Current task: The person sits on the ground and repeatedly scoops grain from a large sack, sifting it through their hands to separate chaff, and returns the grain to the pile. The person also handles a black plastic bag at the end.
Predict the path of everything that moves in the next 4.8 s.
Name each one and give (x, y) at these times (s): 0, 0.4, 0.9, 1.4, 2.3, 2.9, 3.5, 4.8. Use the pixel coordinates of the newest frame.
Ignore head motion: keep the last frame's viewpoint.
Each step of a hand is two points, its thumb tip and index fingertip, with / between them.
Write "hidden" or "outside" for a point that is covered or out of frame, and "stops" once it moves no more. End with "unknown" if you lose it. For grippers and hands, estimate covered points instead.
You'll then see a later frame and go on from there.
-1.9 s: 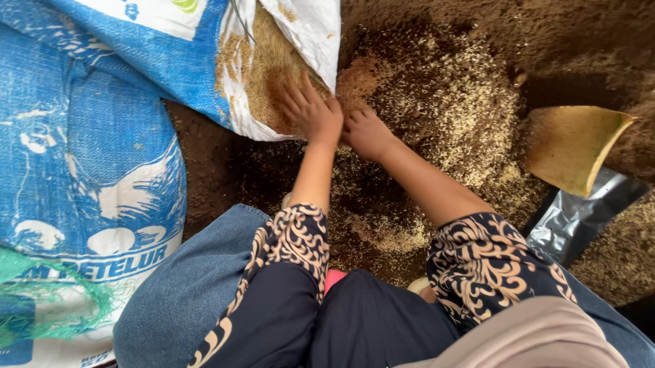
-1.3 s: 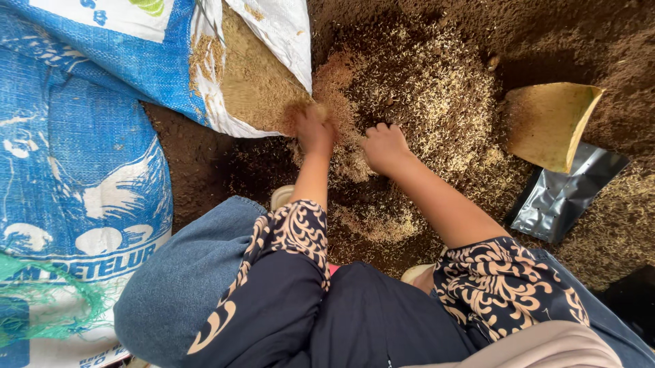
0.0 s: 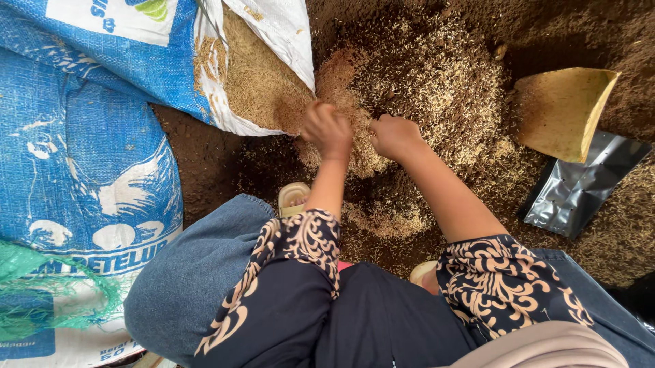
rice husk and soil mixture: (404, 107) (405, 105) (390, 112) (388, 120) (401, 148) (418, 139) (413, 151) (407, 151)
left hand: (336, 114)/(331, 107) (298, 99)/(269, 83) (368, 117)/(356, 102) (318, 133)/(309, 131) (353, 158)/(328, 155) (403, 133)/(392, 124) (377, 181)/(348, 184) (379, 203)/(373, 204)
right hand: (373, 140)/(374, 129) (372, 138)/(371, 131) (398, 130)/(388, 136) (323, 136)/(323, 114) (448, 165)/(467, 170) (436, 135)/(463, 150) (407, 189)/(426, 198) (382, 202)/(389, 210)

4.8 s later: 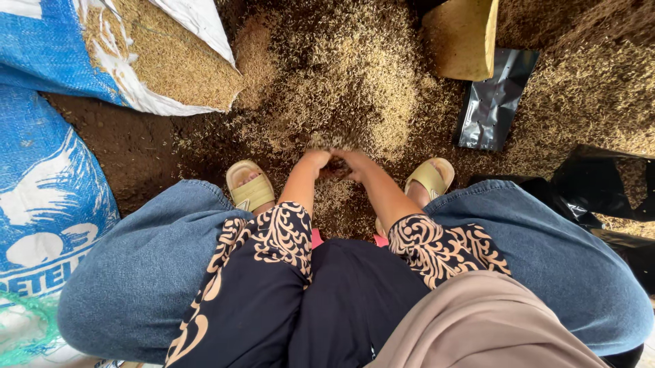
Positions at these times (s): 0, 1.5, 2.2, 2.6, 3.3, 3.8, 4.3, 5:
rice husk and soil mixture: (346, 92) (344, 62) (340, 62) (343, 76) (343, 70) (342, 73) (347, 59) (339, 71)
left hand: (333, 153)/(328, 157) (295, 72)/(280, 65) (289, 83)/(276, 90) (308, 82)/(305, 87) (280, 78)/(252, 83) (300, 74)/(297, 95) (325, 51)/(321, 58) (301, 80)/(285, 90)
right hand: (332, 146)/(343, 155) (400, 35)/(406, 32) (397, 69)/(390, 86) (390, 55)/(388, 71) (398, 49)/(415, 50) (376, 45)/(376, 61) (361, 26)/(389, 27) (371, 69)/(386, 77)

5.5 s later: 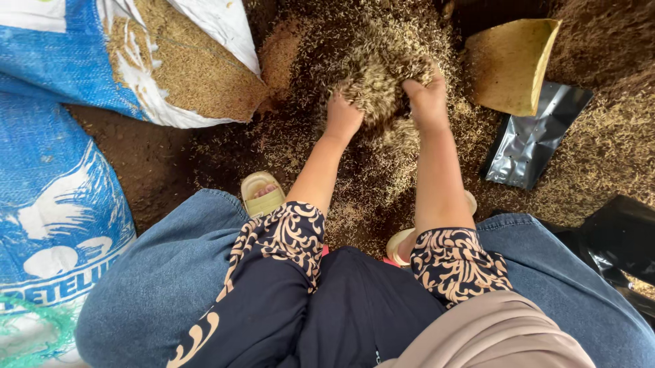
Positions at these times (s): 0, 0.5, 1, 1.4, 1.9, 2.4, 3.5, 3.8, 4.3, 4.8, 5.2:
rice husk and soil mixture: (377, 80) (369, 64) (374, 75) (374, 75) (374, 75) (374, 75) (342, 70) (349, 71) (349, 71) (346, 87) (361, 97)
left hand: (358, 103)/(360, 97) (352, 99)/(331, 75) (278, 114)/(260, 114) (340, 103)/(331, 84) (307, 106)/(305, 99) (283, 108)/(278, 110) (274, 88)/(264, 84) (199, 90)/(191, 83) (231, 96)/(214, 97) (307, 112)/(294, 103) (362, 99)/(349, 80)
right hand: (401, 82)/(415, 54) (360, 96)/(386, 67) (350, 97)/(353, 92) (357, 86)/(354, 76) (374, 80)/(358, 68) (213, 93)/(186, 78) (307, 107)/(303, 98) (209, 94)/(200, 77) (227, 106)/(214, 86) (314, 123)/(312, 110) (392, 84)/(391, 67)

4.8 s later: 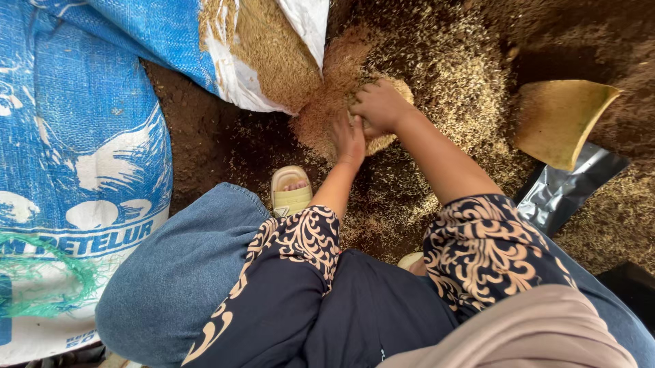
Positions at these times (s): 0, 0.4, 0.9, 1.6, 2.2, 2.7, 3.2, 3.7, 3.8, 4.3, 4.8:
rice husk and soil mixture: (404, 102) (419, 114) (410, 110) (418, 104) (420, 101) (413, 88) (421, 85) (416, 97) (415, 95) (409, 96) (424, 87)
left hand: (357, 116)/(344, 105) (420, 117)/(408, 96) (341, 102)/(311, 102) (388, 89)/(380, 101) (355, 93)/(321, 92) (362, 88)/(339, 92) (391, 85)/(377, 87) (357, 72)/(323, 66) (357, 73)/(322, 65) (371, 78)/(350, 86) (410, 65)/(380, 62)
right hand: (362, 128)/(362, 116) (453, 110)/(454, 93) (469, 117)/(480, 124) (495, 88)/(478, 97) (498, 94)/(501, 102) (476, 88)/(467, 97) (483, 69)/(469, 79) (505, 60)/(504, 66) (492, 75)/(502, 78) (472, 76)/(461, 83) (462, 66)/(477, 69)

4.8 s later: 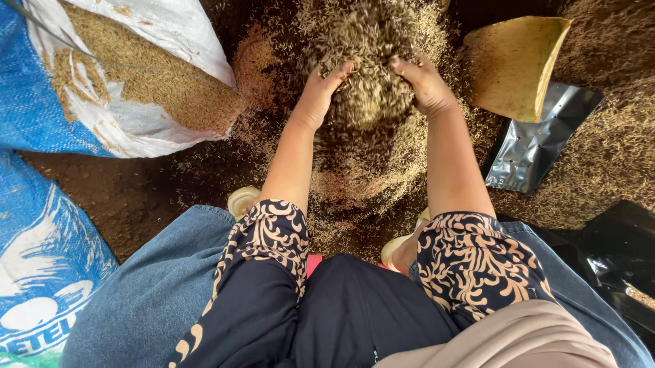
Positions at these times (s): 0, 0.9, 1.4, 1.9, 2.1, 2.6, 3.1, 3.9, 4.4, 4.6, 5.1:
rice husk and soil mixture: (366, 82) (361, 78) (368, 73) (370, 70) (363, 69) (361, 84) (361, 84) (344, 105) (349, 100) (352, 99) (357, 90)
left hand: (341, 66)/(317, 64) (326, 81)/(298, 78) (337, 53)/(335, 76) (347, 62)/(338, 76) (345, 72)/(340, 77) (261, 119)/(271, 112) (256, 136)/(255, 131) (240, 87)/(191, 85) (287, 105)/(259, 97) (317, 100)/(296, 84) (296, 102)/(266, 113)
right hand: (389, 60)/(417, 48) (404, 56)/(408, 64) (400, 47)/(424, 50) (381, 86)/(391, 48) (383, 84)/(386, 52) (223, 123)/(189, 107) (219, 137)/(195, 115) (352, 103)/(352, 85) (355, 103)/(355, 88) (364, 99)/(358, 87) (442, 65)/(446, 65)

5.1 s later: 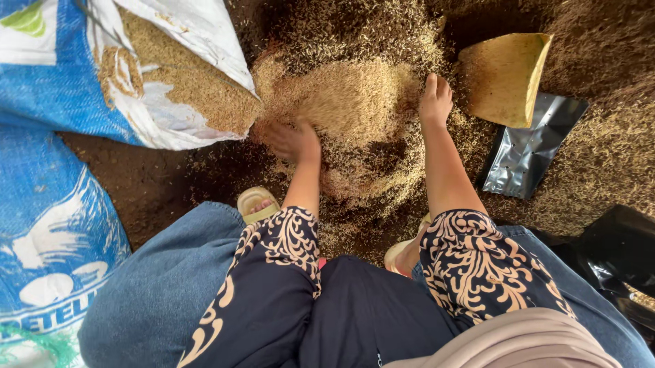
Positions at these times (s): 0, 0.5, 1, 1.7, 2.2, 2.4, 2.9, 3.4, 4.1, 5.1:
rice husk and soil mixture: (353, 102) (346, 103) (366, 95) (355, 95) (355, 87) (357, 94) (362, 95) (360, 107) (360, 107) (349, 73)
left hand: (296, 112)/(267, 123) (303, 97)/(284, 103) (337, 76)/(332, 76) (302, 84)/(268, 79) (313, 75)/(302, 88) (327, 76)/(307, 81) (304, 54)/(295, 51) (298, 51)/(287, 41) (300, 72)/(291, 62) (299, 56)/(275, 59)
right hand: (431, 78)/(436, 79) (392, 77)/(404, 85) (397, 56)/(422, 54) (408, 62)/(428, 54) (396, 55)/(395, 60) (385, 69)/(401, 64) (426, 36)/(426, 24) (440, 35)/(445, 28) (419, 55)/(414, 56) (405, 34)/(420, 42)

